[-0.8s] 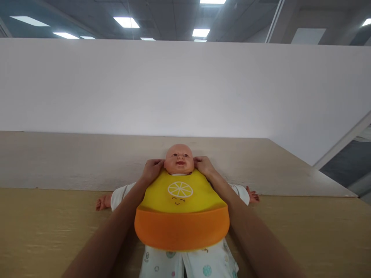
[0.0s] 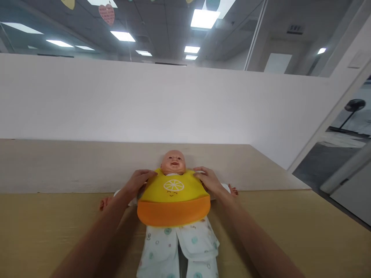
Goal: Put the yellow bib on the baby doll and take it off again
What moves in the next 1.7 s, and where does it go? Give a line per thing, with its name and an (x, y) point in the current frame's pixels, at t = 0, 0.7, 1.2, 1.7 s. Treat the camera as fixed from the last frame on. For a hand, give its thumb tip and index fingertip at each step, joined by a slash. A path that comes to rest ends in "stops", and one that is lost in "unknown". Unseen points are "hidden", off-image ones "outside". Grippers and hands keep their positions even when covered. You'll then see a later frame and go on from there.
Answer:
left hand: (159, 174)/(159, 177) (156, 174)/(157, 175) (127, 203)/(134, 194) (129, 202)/(133, 194)
right hand: (193, 176)/(192, 171) (194, 177)/(192, 174) (211, 200)/(209, 188) (213, 195)/(211, 186)

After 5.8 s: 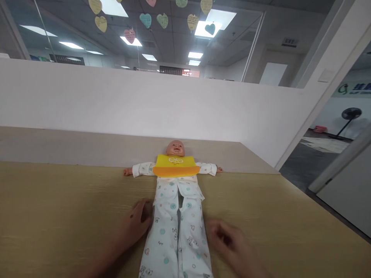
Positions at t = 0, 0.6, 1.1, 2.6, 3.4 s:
yellow bib with orange pocket: (176, 166) (176, 166) (176, 166) (176, 166) (177, 192)
left hand: (147, 216)/(151, 205) (155, 204)/(157, 200) (152, 202)/(156, 197) (168, 150)/(169, 154) (166, 169)/(167, 160)
right hand: (216, 246)/(205, 243) (202, 205)/(198, 193) (202, 199)/(201, 190) (188, 152)/(186, 154) (193, 161)/(189, 159)

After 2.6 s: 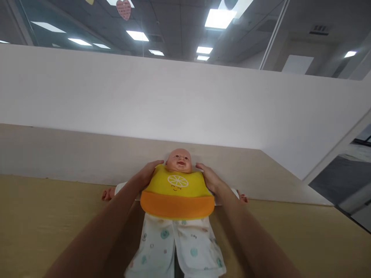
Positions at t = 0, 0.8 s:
yellow bib with orange pocket: (177, 192) (176, 243)
left hand: (167, 164)/(168, 169) (161, 196)/(165, 177)
right hand: (194, 165)/(191, 168) (203, 186)/(196, 181)

